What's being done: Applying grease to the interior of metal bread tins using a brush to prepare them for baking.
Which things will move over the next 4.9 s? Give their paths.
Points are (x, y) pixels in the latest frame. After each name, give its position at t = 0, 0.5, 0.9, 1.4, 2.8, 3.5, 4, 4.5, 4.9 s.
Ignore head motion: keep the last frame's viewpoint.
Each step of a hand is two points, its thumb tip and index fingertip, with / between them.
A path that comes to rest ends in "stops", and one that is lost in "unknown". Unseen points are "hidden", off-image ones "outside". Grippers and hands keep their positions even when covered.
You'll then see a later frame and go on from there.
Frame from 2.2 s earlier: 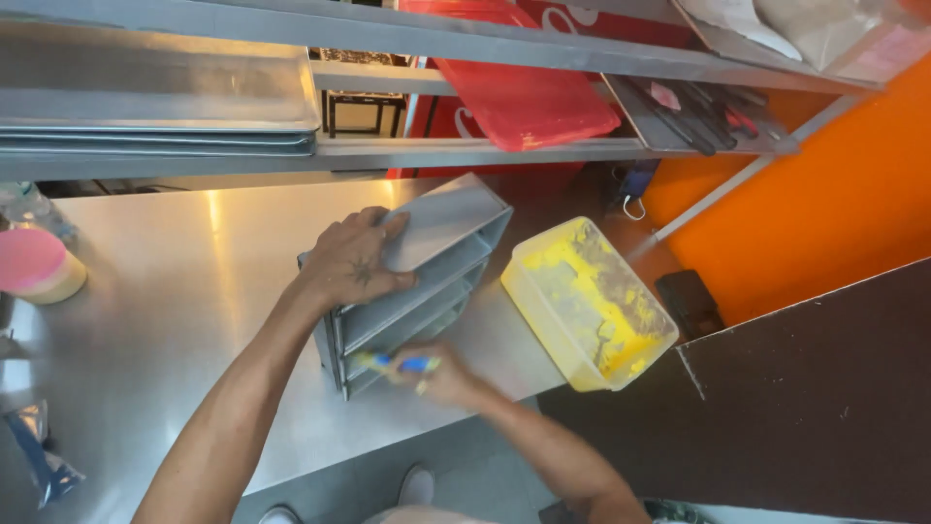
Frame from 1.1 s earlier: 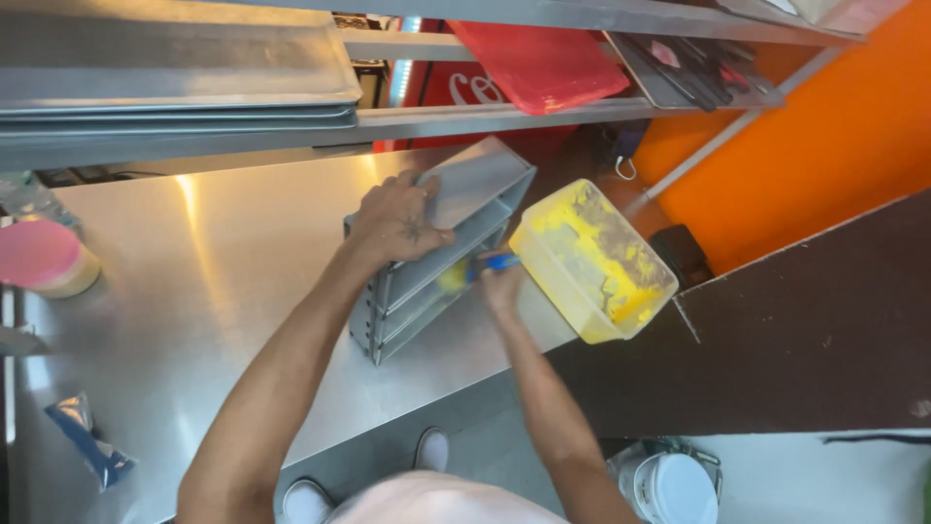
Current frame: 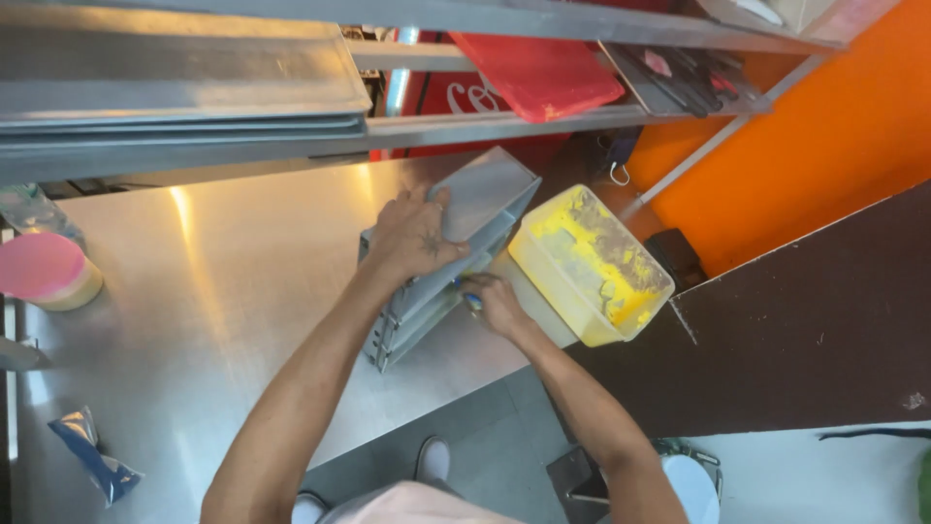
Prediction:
metal triple bread tin: (448, 258) (440, 259) (457, 246) (449, 262) (443, 317) (418, 296) (412, 298) (408, 307) (409, 308)
blue-handled pastry brush: (468, 295) (476, 300) (459, 278) (483, 279) (440, 353) (427, 341) (429, 364) (459, 365) (357, 398)
left hand: (478, 247)/(447, 194) (407, 288)/(339, 215) (433, 313)/(368, 256) (411, 321)/(365, 274) (461, 330)/(435, 267) (447, 310)/(419, 250) (438, 300)/(413, 246) stops
right hand: (469, 296)/(461, 287) (474, 311)/(467, 302) (469, 275)/(462, 270) (479, 284)/(466, 274) (428, 371)/(431, 346) (424, 353)/(427, 333) (429, 367)/(426, 354) (450, 377)/(440, 372) (351, 408)/(350, 398)

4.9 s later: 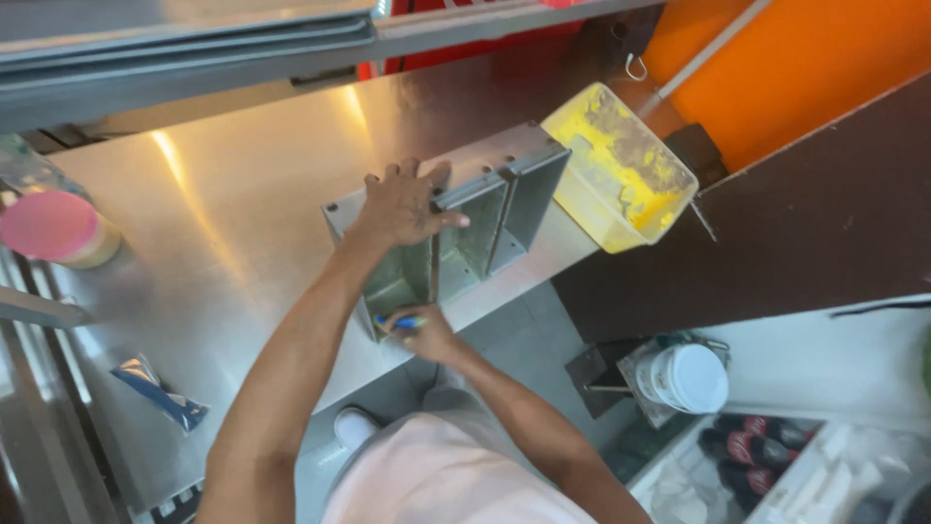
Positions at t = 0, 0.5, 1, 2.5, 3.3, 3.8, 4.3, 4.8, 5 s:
metal triple bread tin: (448, 230) (440, 221) (406, 200) (411, 192) (390, 244) (394, 239) stops
blue-handled pastry brush: (399, 322) (485, 314) (743, 221) (625, 140) (548, 261) (434, 323) (464, 269) (453, 270) (469, 251)
left hand: (472, 217)/(448, 167) (452, 198)/(440, 169) (385, 121)/(359, 128) (589, 184)/(561, 168) (431, 279)/(410, 257) (421, 277)/(374, 238) (422, 273)/(383, 245) stops
right hand: (395, 331)/(391, 322) (478, 320)/(480, 319) (730, 216)/(735, 212) (613, 141)/(619, 137) (536, 269)/(540, 260) (435, 314)/(432, 307) (458, 276)/(460, 271) (465, 270)/(457, 263) (472, 261)/(462, 255)

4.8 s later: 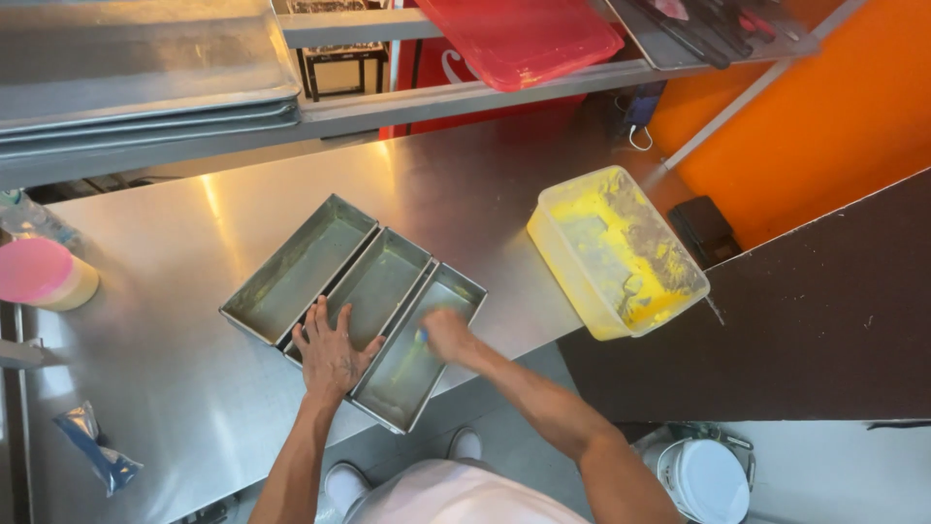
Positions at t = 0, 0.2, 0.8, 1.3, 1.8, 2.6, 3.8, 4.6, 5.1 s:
blue-handled pastry brush: (422, 338) (440, 318) (450, 323) (413, 376) (633, 217) (620, 221) (410, 357) (403, 388) (436, 310)
left hand: (384, 338)/(349, 310) (381, 336)/(349, 309) (386, 335)/(356, 309) (397, 333)/(368, 312) (398, 333)/(365, 314) (399, 331)/(365, 313) (382, 323)/(355, 315) (366, 330)/(350, 325) (367, 328)/(348, 321)
right hand: (435, 338)/(426, 330) (442, 329)/(433, 322) (449, 325)/(446, 323) (416, 383)/(411, 384) (613, 219)/(616, 216) (598, 238)/(593, 230) (407, 366)/(410, 356) (397, 400)/(392, 392) (442, 317)/(432, 308)

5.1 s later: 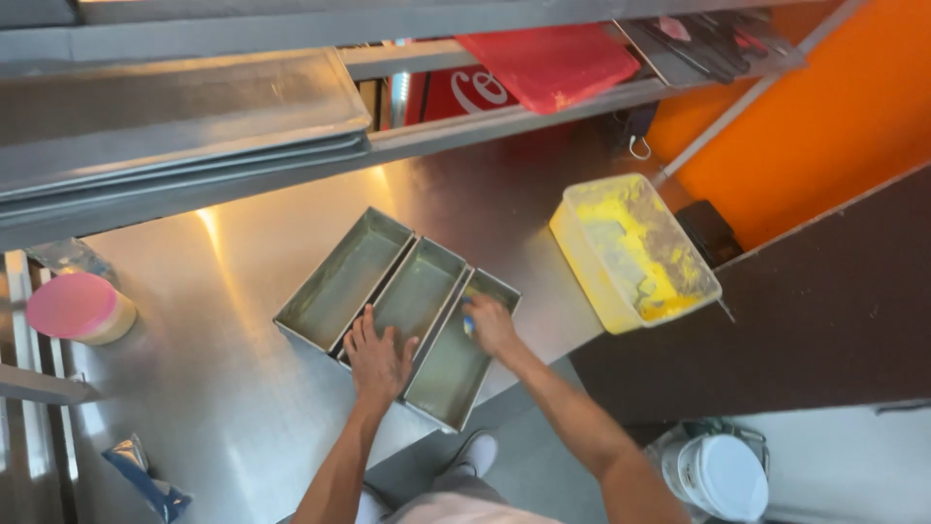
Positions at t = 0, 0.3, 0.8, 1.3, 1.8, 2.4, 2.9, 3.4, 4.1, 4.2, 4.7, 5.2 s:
metal triple bread tin: (407, 309) (407, 308) (408, 313) (408, 306) (419, 306) (434, 303) (434, 303) (409, 318) (514, 343) (520, 342) (509, 328) (500, 329)
blue-handled pastry brush: (468, 320) (475, 318) (467, 323) (475, 282) (487, 313) (653, 229) (665, 233) (746, 347) (573, 392) (542, 376) (539, 340) (519, 386)
left hand: (414, 339)/(393, 334) (419, 338)/(394, 333) (426, 347)/(402, 336) (430, 346)/(404, 337) (410, 328)/(391, 319) (598, 286)/(584, 277) (590, 280)/(579, 274) (311, 324)/(302, 349) (470, 361)/(429, 314) (477, 367)/(439, 318) (471, 365)/(431, 319) (456, 358)/(421, 305)
right hand: (474, 326)/(464, 318) (476, 330)/(469, 317) (463, 326)/(464, 321) (470, 299)/(479, 295) (483, 322)/(478, 318) (653, 229)/(646, 225) (659, 239)/(664, 234) (764, 353)/(764, 347) (571, 400)/(563, 392) (548, 386)/(537, 375) (530, 365)/(533, 363) (526, 386)/(513, 372)

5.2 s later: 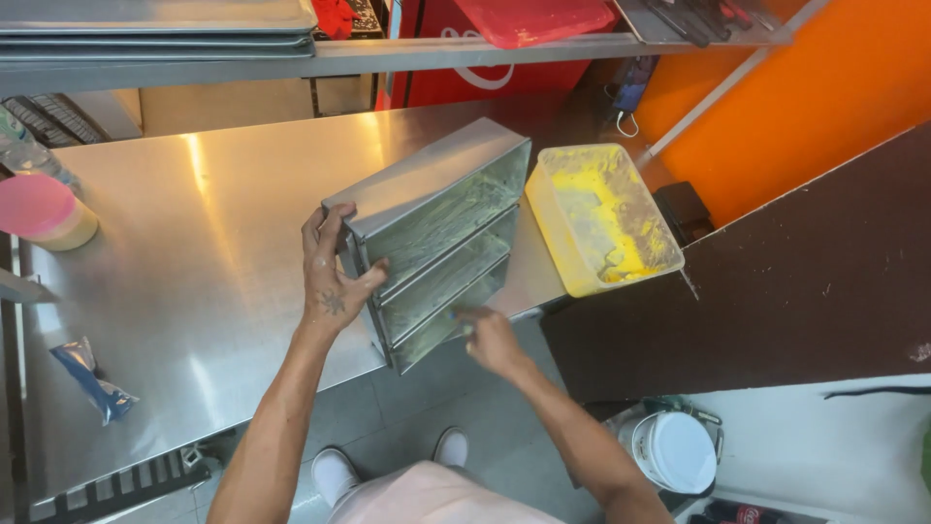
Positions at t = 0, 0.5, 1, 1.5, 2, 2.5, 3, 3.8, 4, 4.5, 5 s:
metal triple bread tin: (433, 245) (446, 248) (443, 247) (447, 247) (455, 248) (445, 256) (429, 249) (427, 244) (427, 240) (429, 228) (444, 248)
blue-handled pastry brush: (465, 323) (476, 307) (481, 303) (490, 309) (439, 329) (453, 322) (447, 325) (485, 303) (433, 340) (479, 318) (534, 292)
left hand: (383, 265)/(350, 206) (390, 265)/(361, 205) (389, 264)/(365, 203) (394, 268)/(369, 207) (399, 267)/(375, 203) (392, 264)/(368, 198) (381, 264)/(362, 195) (377, 250)/(358, 179) (378, 247)/(358, 181) (368, 228)/(327, 179) (535, 191)/(530, 149)
right hand: (472, 324)/(461, 309) (475, 308)/(470, 292) (476, 311)/(474, 293) (487, 320)/(484, 302) (440, 327)/(441, 320) (439, 320)/(436, 316) (436, 333)/(435, 321) (488, 305)/(482, 301) (437, 337)/(431, 333) (475, 324)/(472, 324) (531, 296)/(535, 290)

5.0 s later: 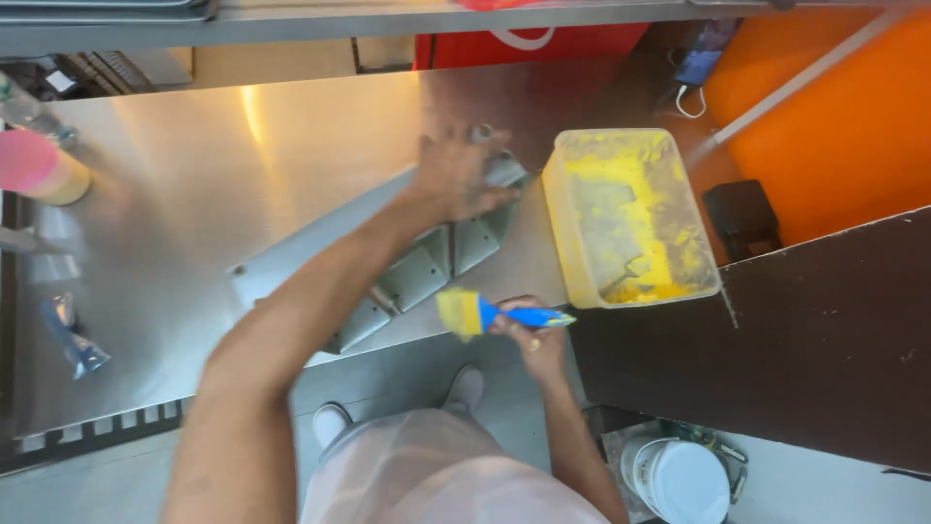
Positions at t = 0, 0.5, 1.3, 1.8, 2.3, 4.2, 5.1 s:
metal triple bread tin: (393, 255) (338, 263) (307, 267) (321, 265) (312, 262) hidden (298, 275)
blue-handled pastry brush: (502, 314) (330, 326) (344, 333) (343, 339) (359, 324) (655, 177) (369, 281)
left hand: (506, 198)/(508, 144) (331, 305)/(334, 230) (305, 300)/(319, 238) (312, 288)/(326, 217) (291, 282)/(315, 214) unknown
right hand: (497, 319)/(505, 311) (315, 329)/(320, 331) (339, 340)/(338, 314) (335, 342)/(332, 334) (353, 329)/(349, 324) (642, 173)/(651, 170) (372, 280)/(391, 265)

